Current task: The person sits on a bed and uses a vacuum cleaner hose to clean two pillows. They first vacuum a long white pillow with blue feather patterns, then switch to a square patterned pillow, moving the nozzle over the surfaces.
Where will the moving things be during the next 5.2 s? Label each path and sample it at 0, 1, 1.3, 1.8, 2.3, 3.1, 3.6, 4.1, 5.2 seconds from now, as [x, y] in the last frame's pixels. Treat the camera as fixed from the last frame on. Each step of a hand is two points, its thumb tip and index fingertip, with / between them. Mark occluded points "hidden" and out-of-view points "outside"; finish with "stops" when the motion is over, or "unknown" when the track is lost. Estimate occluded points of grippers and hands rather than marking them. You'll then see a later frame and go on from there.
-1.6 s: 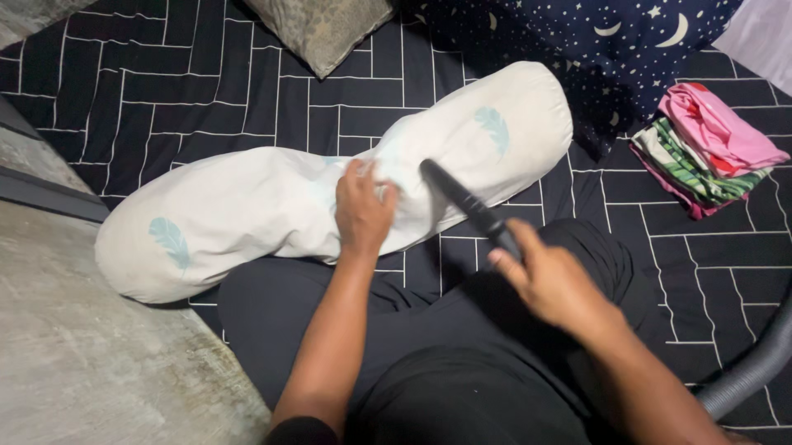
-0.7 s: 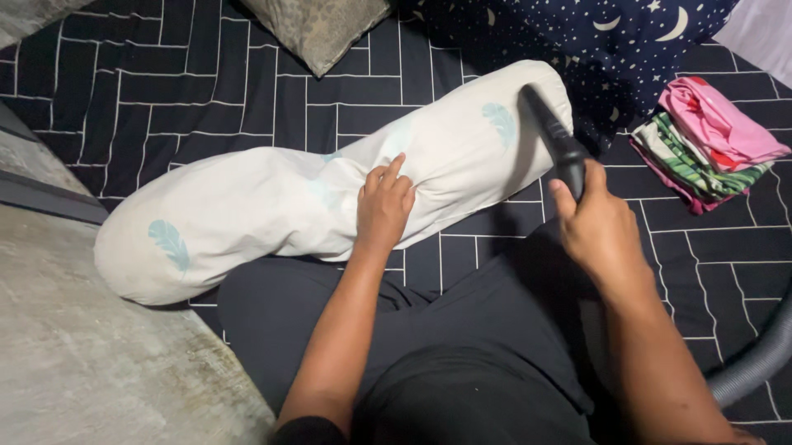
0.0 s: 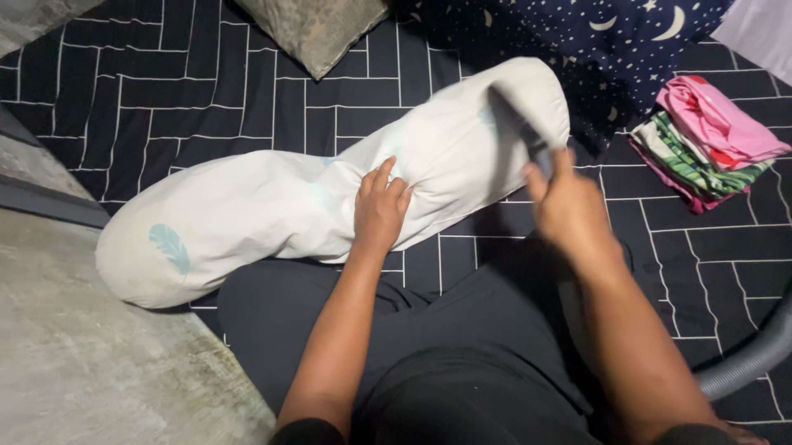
long white pillow with blue feathers: [332, 201] [330, 203] [325, 208] [332, 204] [325, 207] [321, 214] stops
vacuum hose with black nozzle: [535, 143] [486, 210] [474, 221] [542, 182] [501, 189] [465, 219] [508, 182] [531, 149] [532, 175]
left hand: [410, 191]/[403, 189] [416, 182]/[391, 156] [412, 178]/[398, 161] [414, 177]/[400, 159] [385, 171]/[373, 165] [393, 194]/[381, 185] [410, 195]/[390, 168] [408, 196]/[375, 159] [391, 186]/[381, 161]
right hand: [516, 173]/[545, 160] [506, 233]/[520, 208] [493, 246]/[506, 221] [529, 219]/[555, 196] [502, 220]/[524, 195] [483, 242]/[499, 213] [502, 207]/[528, 194] [518, 189]/[545, 179] [522, 210]/[549, 196]

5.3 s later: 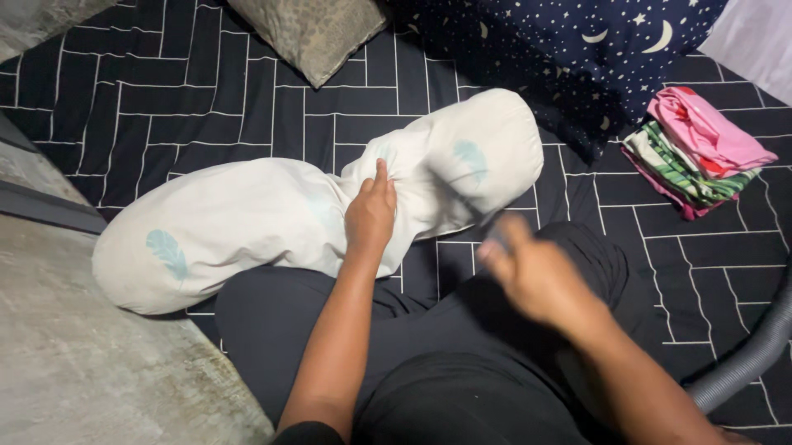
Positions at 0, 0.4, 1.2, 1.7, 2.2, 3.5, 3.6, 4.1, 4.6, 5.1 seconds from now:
vacuum hose with black nozzle: [485, 220] [471, 226] [488, 181] [534, 139] [498, 195] [526, 99] [498, 125] [498, 151] [537, 128] [476, 197]
left hand: [393, 183]/[382, 160] [394, 184]/[382, 160] [406, 191]/[382, 159] [404, 185]/[381, 157] [428, 196]/[419, 165] [390, 151]/[387, 136] [394, 152]/[390, 136] [404, 153]/[402, 140] [416, 167]/[412, 149] [421, 183]/[408, 152]
right hand: [496, 236]/[513, 214] [493, 251]/[504, 233] [496, 204]/[509, 187] [531, 185]/[557, 172] [517, 222]/[535, 197] [525, 156]/[554, 148] [504, 173]/[531, 156] [505, 185]/[529, 170] [533, 177]/[560, 170] [497, 217]/[514, 195]

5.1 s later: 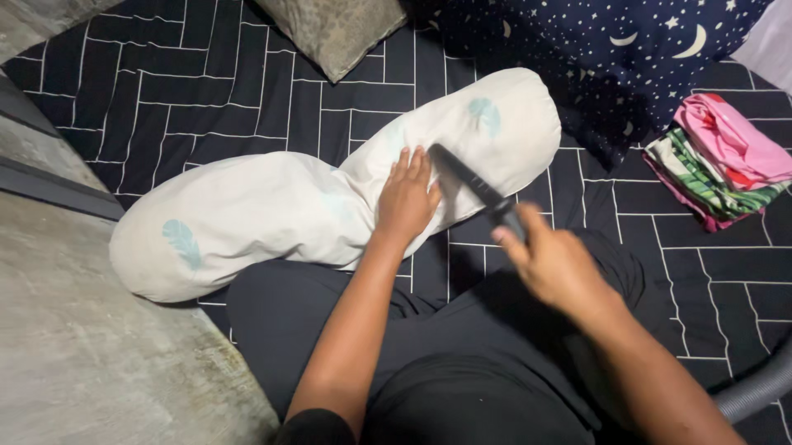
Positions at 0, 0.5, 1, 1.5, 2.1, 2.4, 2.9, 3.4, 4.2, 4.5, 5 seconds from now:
long white pillow with blue feathers: [346, 208] [344, 210] [348, 210] [361, 125] [403, 138] [408, 132] [494, 72] [605, 128] [726, 190] stops
beige leopard-print pillow: [332, 25] [332, 25] [332, 25] [332, 25] [332, 25] [332, 25] [332, 25] [332, 25] [332, 25] [312, 27] [298, 38]
vacuum hose with black nozzle: [495, 201] [553, 160] [544, 205] [536, 249] stops
left hand: [434, 184]/[423, 152] [428, 217]/[421, 159] [312, 258]/[301, 180] [280, 145]/[251, 120] [365, 170]/[333, 156] [395, 183]/[331, 169] [459, 181]/[417, 141] [624, 217]/[650, 188] [419, 127]/[399, 108] [349, 107]/[330, 96] [329, 129]/[333, 126]
right hand: [511, 221]/[528, 200] [548, 194]/[577, 182] [492, 217]/[481, 136] [479, 128]/[494, 109] [416, 187]/[428, 139] [418, 200]/[427, 151] [535, 130]/[556, 116] unknown

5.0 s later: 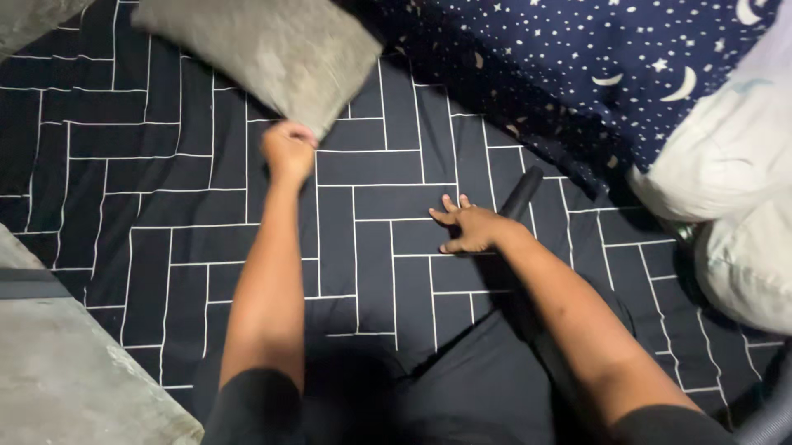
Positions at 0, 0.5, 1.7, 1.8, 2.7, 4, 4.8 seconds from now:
beige leopard-print pillow: [272, 49] [370, 194] stops
vacuum hose with black nozzle: [510, 266] [510, 266] [510, 266] [510, 266] [510, 266] [455, 229] [442, 213]
left hand: [312, 139]/[316, 136] [502, 304]/[511, 295] [358, 141]/[338, 95] [366, 150]/[342, 109] [362, 178]/[336, 152] [397, 227]/[371, 186] [386, 232]/[325, 190]
right hand: [445, 251]/[432, 212] [474, 186]/[477, 186] [406, 124]/[427, 70] [391, 145]/[412, 97] [413, 162]/[422, 137] [482, 282]/[498, 240] [448, 243]/[467, 220]

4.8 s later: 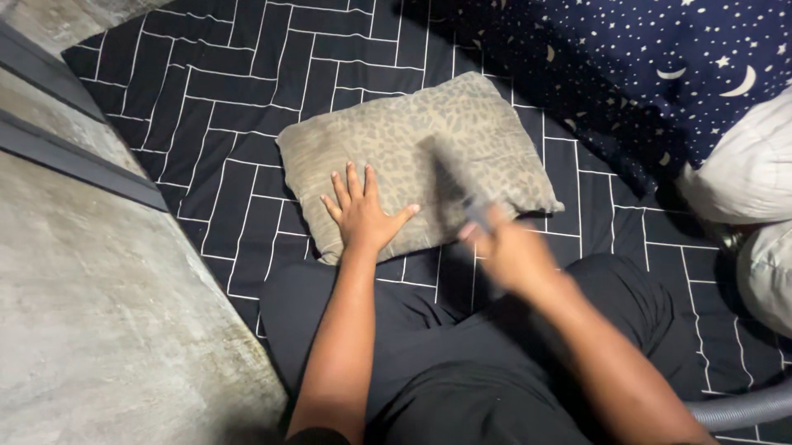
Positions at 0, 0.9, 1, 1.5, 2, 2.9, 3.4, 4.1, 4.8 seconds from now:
vacuum hose with black nozzle: [473, 198] [450, 198] [497, 162] [492, 155] [438, 175] [474, 132] [485, 134] [528, 168] [520, 215]
left hand: [417, 210]/[366, 164] [419, 208]/[370, 162] [419, 208]/[370, 163] [417, 209]/[373, 167] [429, 213]/[420, 178] [433, 213]/[423, 178] [432, 212]/[420, 176] [426, 218]/[394, 174] [402, 200]/[396, 173]
right hand: [477, 223]/[497, 207] [463, 217]/[480, 203] [478, 194]/[502, 186] [478, 182]/[503, 175] [457, 183]/[476, 169] [462, 153]/[481, 153] [469, 161]/[494, 160] [503, 205]/[527, 201] [518, 242]/[525, 236]

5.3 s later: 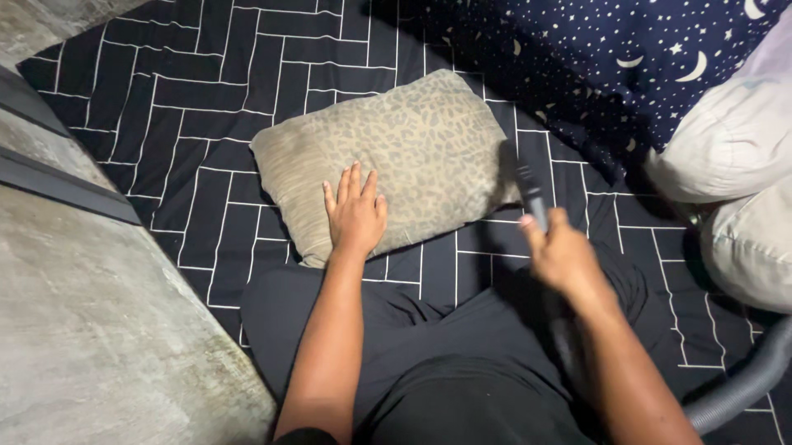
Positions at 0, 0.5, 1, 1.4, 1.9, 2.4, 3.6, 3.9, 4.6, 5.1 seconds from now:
beige leopard-print pillow: [389, 164] [391, 167] [383, 164] [503, 190] [492, 190] [453, 178] [444, 170] stops
vacuum hose with black nozzle: [530, 192] [467, 217] [512, 191] [568, 179] [574, 180] [492, 210] [431, 183] [459, 151] [520, 171] [500, 228]
left hand: [382, 200]/[372, 172] [376, 191]/[372, 185] [375, 187]/[382, 179] [461, 189]/[465, 186] [402, 176]/[382, 165] [333, 187]/[331, 177] [405, 195]/[376, 166] [405, 195]/[372, 166] [401, 194]/[372, 166] [393, 191]/[379, 165]
right hand: [512, 226]/[530, 233] [483, 230]/[500, 220] [508, 216]/[515, 221] [558, 208]/[560, 220] [549, 204]/[572, 204] [510, 224]/[522, 213] [453, 196]/[463, 196] [461, 172]/[478, 176] [504, 201]/[523, 206] [516, 253]/[532, 252]

